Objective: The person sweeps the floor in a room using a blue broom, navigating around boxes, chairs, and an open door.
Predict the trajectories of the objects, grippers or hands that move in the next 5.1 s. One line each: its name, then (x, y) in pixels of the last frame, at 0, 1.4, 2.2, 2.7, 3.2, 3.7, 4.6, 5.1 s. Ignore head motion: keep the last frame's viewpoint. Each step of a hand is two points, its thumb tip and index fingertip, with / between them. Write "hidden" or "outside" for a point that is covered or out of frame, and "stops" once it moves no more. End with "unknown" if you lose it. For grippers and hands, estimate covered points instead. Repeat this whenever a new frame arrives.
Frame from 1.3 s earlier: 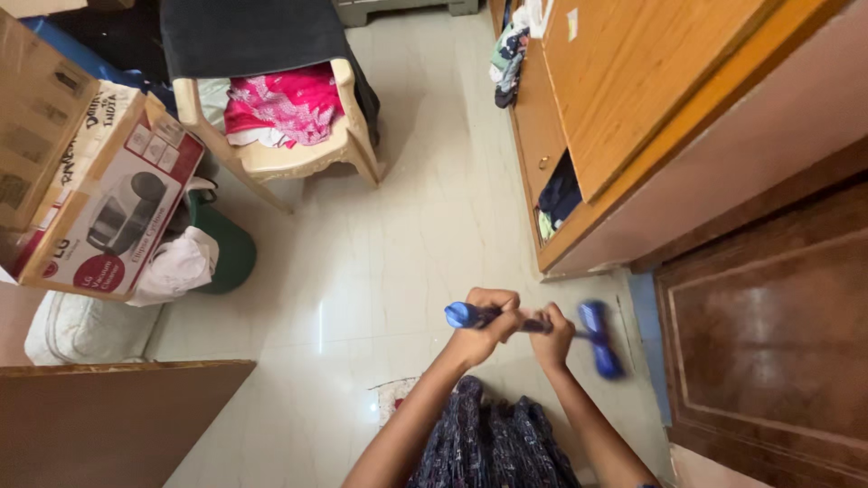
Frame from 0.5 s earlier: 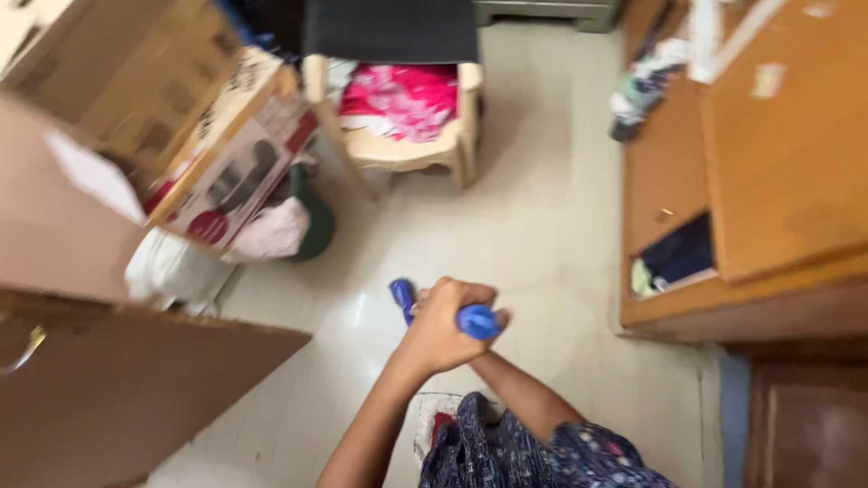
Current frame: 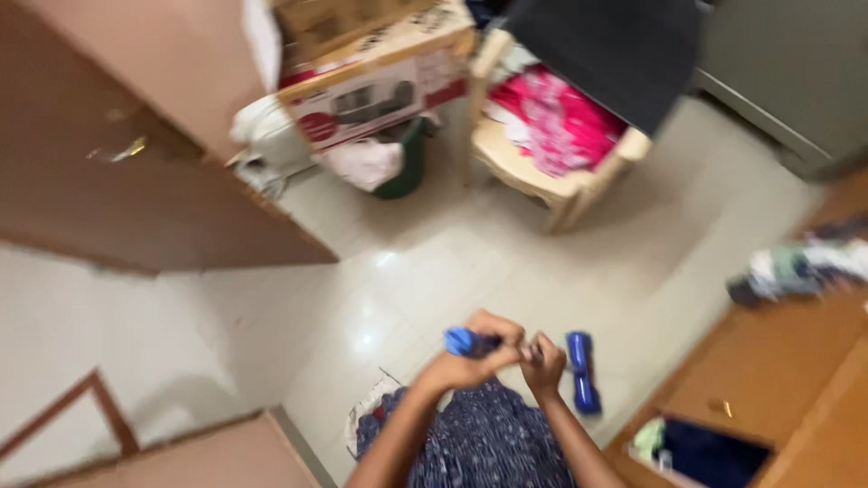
blue broom: (522, 352) outside (326, 486) outside outside outside (304, 482) outside
left hand: (532, 348)/(493, 358) outside outside outside outside outside outside outside
right hand: (520, 337)/(537, 353) (400, 453)/(410, 444) (336, 450)/(349, 441) (297, 454)/(309, 447) (295, 454)/(308, 450) (300, 441)/(312, 438) (325, 427)/(337, 427) outside

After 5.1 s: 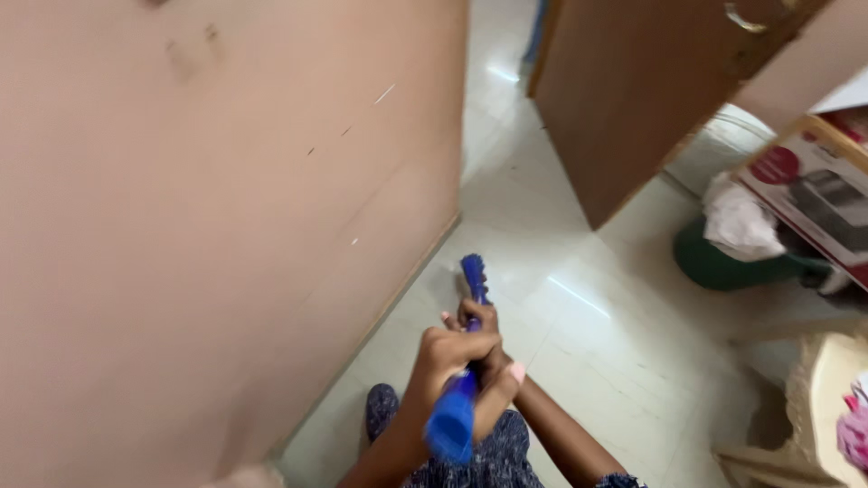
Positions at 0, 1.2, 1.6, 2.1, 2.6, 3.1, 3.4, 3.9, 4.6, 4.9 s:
blue broom: (472, 328) (429, 375) (325, 369) (374, 335) (400, 393) (444, 368) (479, 341) (539, 271) (571, 312) (569, 243)
left hand: (519, 371)/(485, 388) (414, 424)/(404, 446) (294, 347)/(269, 380) (353, 364)/(335, 386) (419, 432)/(383, 452) (456, 423)/(423, 435) (512, 363)/(479, 372) (518, 247)/(491, 220) (602, 294)/(581, 272) (621, 297)/(610, 287)
right hand: (456, 314)/(457, 295) (427, 348)/(441, 353) (328, 372)/(330, 365) (377, 326)/(391, 319) (392, 394)/(414, 390) (436, 352)/(451, 356) (455, 345)/(465, 338) (523, 271)/(523, 292) (555, 318)/(552, 325) (547, 240)/(538, 257)

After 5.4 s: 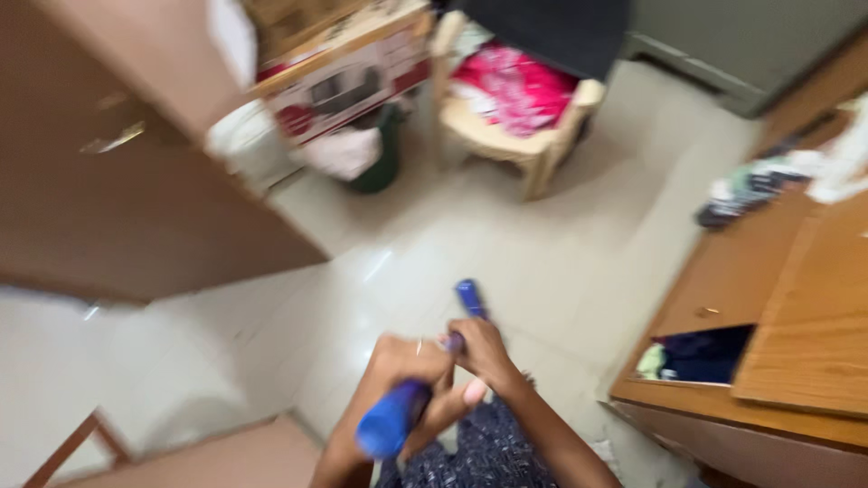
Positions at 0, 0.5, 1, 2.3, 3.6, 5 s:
blue broom: (450, 346) (548, 274) (495, 204) (730, 112) (491, 231) (541, 206)
left hand: (476, 391)/(423, 409) (563, 275)/(537, 286) (565, 172)/(530, 184) (790, 62)/(762, 57) (522, 207)/(501, 220) (697, 204)/(669, 213)
right hand: (436, 342)/(451, 344) (541, 275)/(540, 277) (463, 218)/(452, 221) (701, 136)/(700, 148) (473, 251)/(484, 241) (505, 231)/(508, 239)

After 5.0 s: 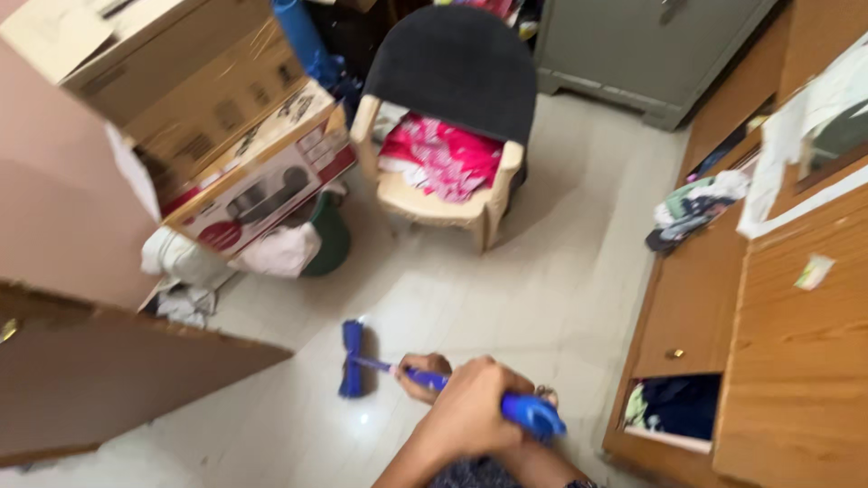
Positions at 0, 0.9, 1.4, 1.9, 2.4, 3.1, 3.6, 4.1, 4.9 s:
blue broom: (427, 378) (609, 227) (592, 161) (644, 96) (763, 30) outside outside outside (622, 7)
left hand: (548, 411)/(528, 413) (641, 188)/(591, 191) (615, 105)/(580, 101) (681, 22)/(649, 18) outside outside outside outside outside
right hand: (413, 383)/(418, 390) (591, 248)/(594, 250) (578, 196)/(585, 206) (616, 140)/(625, 143) (722, 83)/(728, 81) (822, 31)/(826, 39) (802, 72)/(806, 80) (802, 31)/(807, 37) (594, 69)/(604, 69)

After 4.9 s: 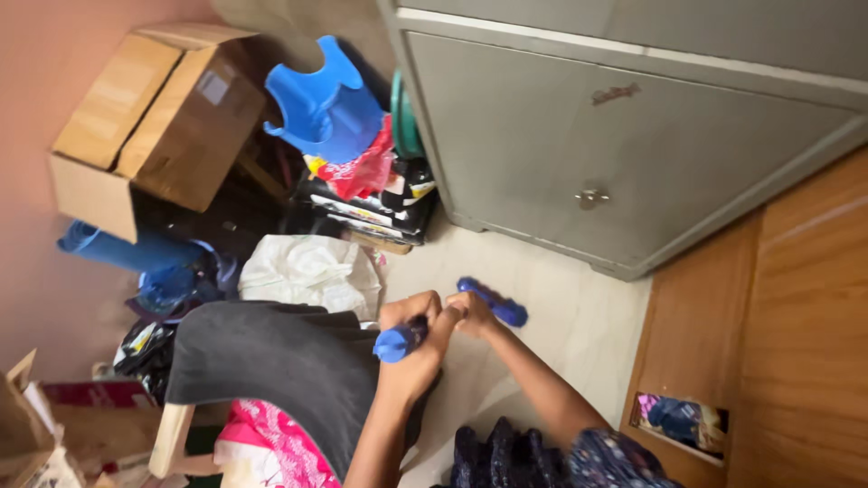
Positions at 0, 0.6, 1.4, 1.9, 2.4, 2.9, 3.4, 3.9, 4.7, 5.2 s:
blue broom: (437, 320) (426, 357) (371, 373) (417, 353) (434, 335) (415, 375) outside outside outside outside
left hand: (457, 312)/(433, 337) (397, 388)/(379, 413) (366, 385)/(360, 419) (407, 322)/(399, 354) (468, 342)/(458, 363) (432, 392)/(420, 419) outside outside outside outside
right hand: (444, 318)/(457, 314) (445, 332)/(453, 331) (368, 357)/(377, 350) (418, 324)/(412, 337) (437, 330)/(437, 325) (422, 361)/(422, 358) outside outside outside outside

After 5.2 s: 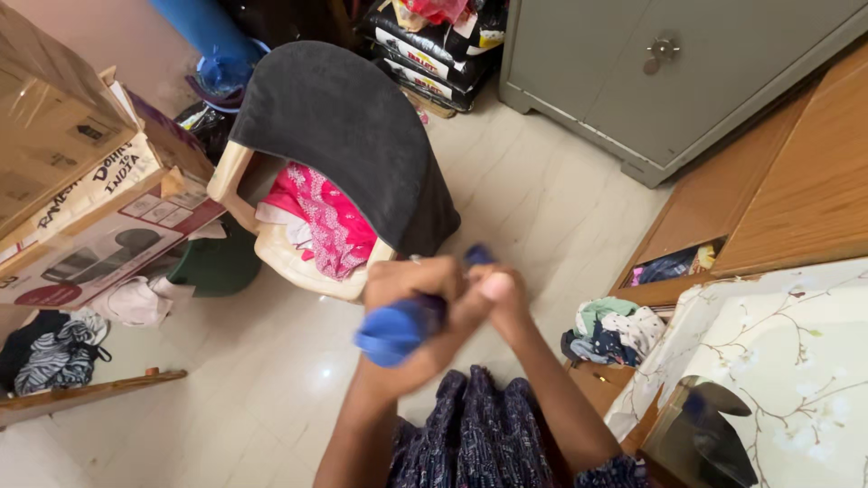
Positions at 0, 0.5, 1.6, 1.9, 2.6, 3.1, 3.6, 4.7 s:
blue broom: (434, 305) (483, 332) outside outside outside outside (253, 435) (86, 345)
left hand: (494, 285)/(446, 325) (459, 360)/(440, 378) outside outside outside outside (156, 483)/outside (108, 318)/(89, 339)
right hand: (456, 280)/(468, 287) (497, 308)/(506, 304) outside outside outside outside (306, 406)/(317, 403) (212, 332)/(219, 309)

